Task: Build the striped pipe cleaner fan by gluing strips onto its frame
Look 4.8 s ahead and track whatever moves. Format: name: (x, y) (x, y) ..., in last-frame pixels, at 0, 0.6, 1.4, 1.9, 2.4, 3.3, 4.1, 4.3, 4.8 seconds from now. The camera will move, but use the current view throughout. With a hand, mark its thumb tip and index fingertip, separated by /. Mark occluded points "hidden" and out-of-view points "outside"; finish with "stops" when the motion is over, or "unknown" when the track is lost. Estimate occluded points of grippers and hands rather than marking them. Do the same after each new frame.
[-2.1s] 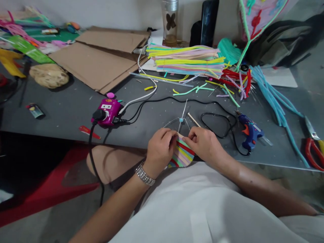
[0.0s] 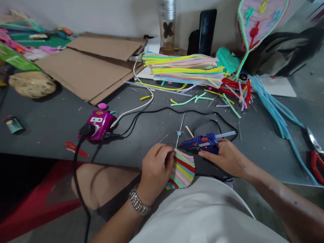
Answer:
blue hot glue gun: (205, 143) (203, 144) (203, 143) (204, 144) (204, 145) (264, 141) (261, 145) stops
right hand: (198, 151)/(205, 157) (197, 152)/(208, 159) (197, 152)/(208, 158) (197, 151)/(205, 156) (197, 153)/(207, 160) (265, 146)/(263, 145) (185, 152)/(181, 155) (186, 152)/(181, 154) (186, 152)/(178, 153)

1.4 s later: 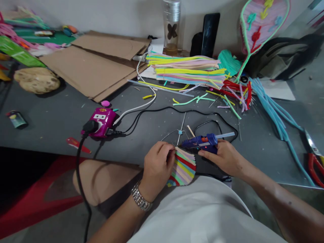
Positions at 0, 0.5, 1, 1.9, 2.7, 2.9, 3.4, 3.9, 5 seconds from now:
blue hot glue gun: (205, 142) (205, 143) (204, 144) (262, 142) (258, 144) stops
right hand: (198, 151)/(208, 158) (199, 150)/(206, 156) (198, 152)/(208, 159) (265, 146)/(262, 146) (186, 150)/(182, 153) (187, 150)/(182, 153) (187, 150)/(179, 152) (187, 150)/(179, 152) (183, 152)/(179, 153)

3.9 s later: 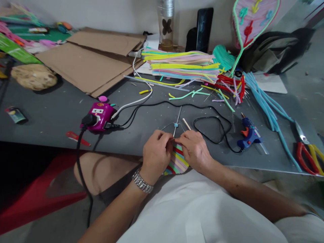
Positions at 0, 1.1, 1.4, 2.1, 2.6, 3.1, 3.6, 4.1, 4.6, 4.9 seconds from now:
short pale pink pipe cleaner piece: (187, 125) (187, 125) (187, 125) (187, 125) (187, 125) (191, 129) (190, 117) (182, 131) stops
left hand: (168, 140)/(172, 140) (170, 140)/(171, 142) (170, 141)/(171, 143) (170, 144)/(172, 142) (172, 146)/(175, 140) (169, 152)/(177, 142) (171, 153)/(177, 143) stops
right hand: (182, 141)/(175, 143) (179, 143)/(175, 144) (179, 142)/(176, 145) (180, 143)/(176, 145) (187, 140)/(182, 142) (198, 136)/(198, 139) (180, 127)/(183, 126) (176, 135)/(176, 138) stops

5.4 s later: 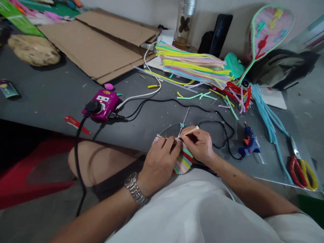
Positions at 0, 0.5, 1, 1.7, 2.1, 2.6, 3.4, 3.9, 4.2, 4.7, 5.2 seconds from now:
striped pipe cleaner fan on wire frame: (181, 155) (180, 155) (180, 156) (180, 156) (182, 155) (181, 154) (177, 152) (173, 150) (175, 152) (175, 157) (174, 159)
short pale pink pipe cleaner piece: (190, 132) (190, 134) (189, 135) (189, 134) (206, 126) (204, 131) stops
left hand: (176, 151)/(181, 140) (176, 151)/(181, 141) (177, 151)/(181, 141) (176, 151)/(181, 141) (175, 150)/(181, 141) (175, 150)/(182, 141) (169, 143)/(176, 137) (161, 136)/(156, 138) (160, 136)/(155, 138) (165, 145)/(160, 140) (160, 151)/(157, 141)
right hand: (184, 135)/(182, 139) (184, 136)/(182, 140) (183, 137)/(181, 141) (183, 137)/(182, 141) (204, 137)/(204, 137) (198, 151)/(196, 155) (200, 149)/(193, 152) (198, 148)/(192, 151) (198, 149)/(193, 152) (195, 150)/(193, 152) (191, 151)/(190, 152)

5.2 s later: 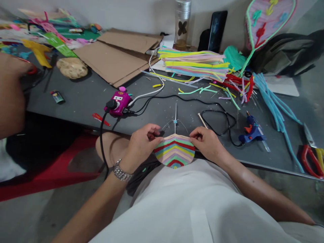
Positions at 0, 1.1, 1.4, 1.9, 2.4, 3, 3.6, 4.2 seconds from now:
striped pipe cleaner fan on wire frame: (175, 146) (177, 151) (179, 152) (179, 152) (187, 154) (173, 141) (172, 144) (169, 145)
left hand: (163, 139)/(160, 131) (163, 146)/(161, 147) (168, 144)/(165, 147) (164, 144)/(162, 147) (182, 137)/(178, 141) (177, 130)/(171, 132) (173, 131)/(170, 135) (168, 129)/(167, 134)
right hand: (191, 140)/(190, 140) (190, 142)/(192, 144) (188, 143)/(190, 146) (188, 145)/(190, 147) (186, 134)/(185, 136) (181, 123)/(180, 126) (171, 126)/(173, 130) (167, 127)/(173, 129)

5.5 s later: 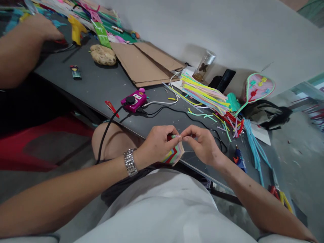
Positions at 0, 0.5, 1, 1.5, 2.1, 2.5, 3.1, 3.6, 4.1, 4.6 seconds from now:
striped pipe cleaner fan on wire frame: (175, 151) (176, 149) (170, 148) (165, 143) (171, 144) (171, 146) (178, 157) (178, 159) (177, 164) (179, 165)
left hand: (180, 138)/(177, 142) (179, 136)/(177, 138) (171, 131)/(169, 133) (164, 127)/(157, 130) (165, 129)/(157, 131) (164, 130)/(156, 131) (178, 151)/(180, 149) (179, 152)/(180, 154) (184, 151)/(182, 153) (186, 152)/(182, 156)
right hand: (185, 138)/(181, 140) (183, 138)/(180, 137) (190, 135)/(185, 132) (181, 153)/(182, 156) (187, 148)/(186, 148) (188, 153)/(187, 153) (187, 155)/(187, 156) (187, 156)/(186, 154) (189, 158)/(191, 151) (192, 159)/(188, 153)

